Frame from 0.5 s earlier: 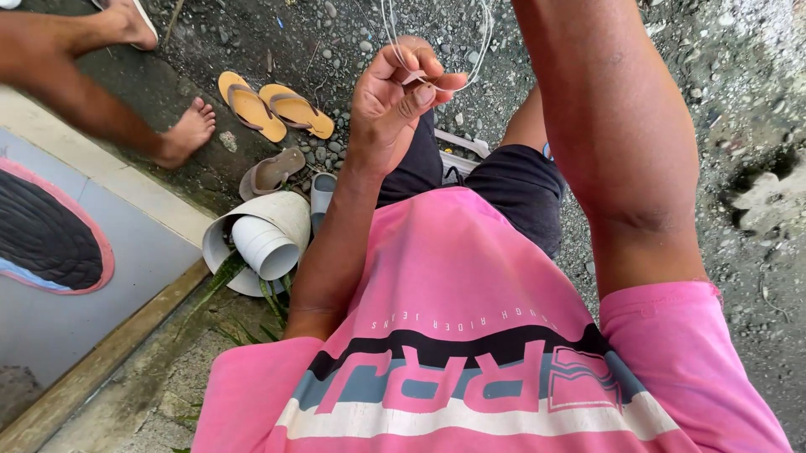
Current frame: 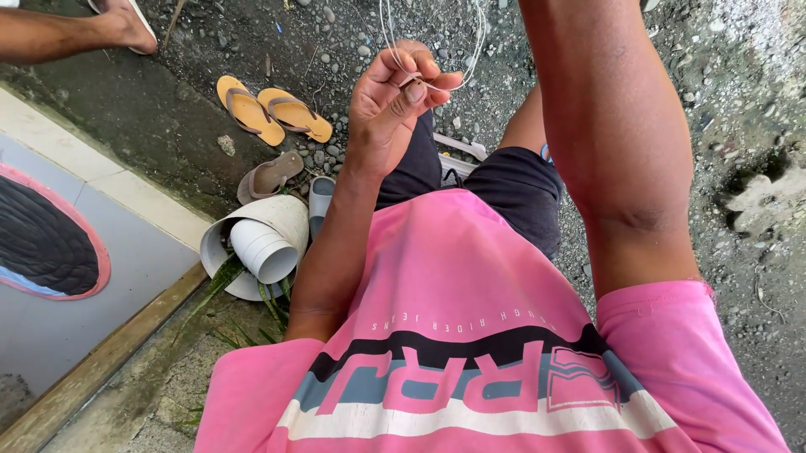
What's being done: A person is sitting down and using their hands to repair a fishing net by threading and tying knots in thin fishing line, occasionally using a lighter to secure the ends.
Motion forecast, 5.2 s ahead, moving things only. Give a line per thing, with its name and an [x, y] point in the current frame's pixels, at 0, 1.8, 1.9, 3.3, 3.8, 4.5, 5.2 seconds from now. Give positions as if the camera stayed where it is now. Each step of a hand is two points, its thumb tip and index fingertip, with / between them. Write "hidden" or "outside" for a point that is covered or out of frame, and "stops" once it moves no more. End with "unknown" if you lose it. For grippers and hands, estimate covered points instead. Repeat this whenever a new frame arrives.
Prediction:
blue netting needle: hidden hidden [473, 74] [428, 137] [514, 210] [521, 99] [467, 111]
fishing net with white edge lines: [437, 86] [435, 108] [437, 111] [437, 97] [432, 105] [436, 115] [427, 115]
left hand: [421, 87]/[412, 75] [418, 102]/[412, 90] [422, 104]/[416, 93] [441, 112]/[432, 104] [418, 106]/[411, 97] [378, 153]/[414, 101] [370, 157]/[417, 105]
right hand: [587, 67]/[576, 64] [507, 60]/[482, 59] [491, 61]/[479, 60] [412, 177]/[401, 181] [517, 203]/[500, 197] [502, 89]/[507, 92] [450, 116]/[456, 109]

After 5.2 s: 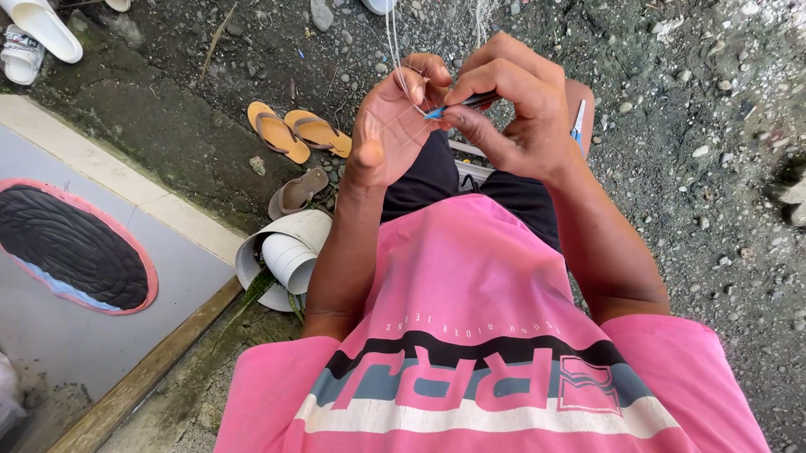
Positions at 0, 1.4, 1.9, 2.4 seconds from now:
blue netting needle: [461, 104] hidden hidden [751, 211]
fishing net with white edge lines: [423, 111] [428, 90] [432, 96] [441, 103]
left hand: [370, 153]/[415, 103] [431, 97]/[410, 85] [436, 101]/[417, 93] [443, 109]/[426, 100]

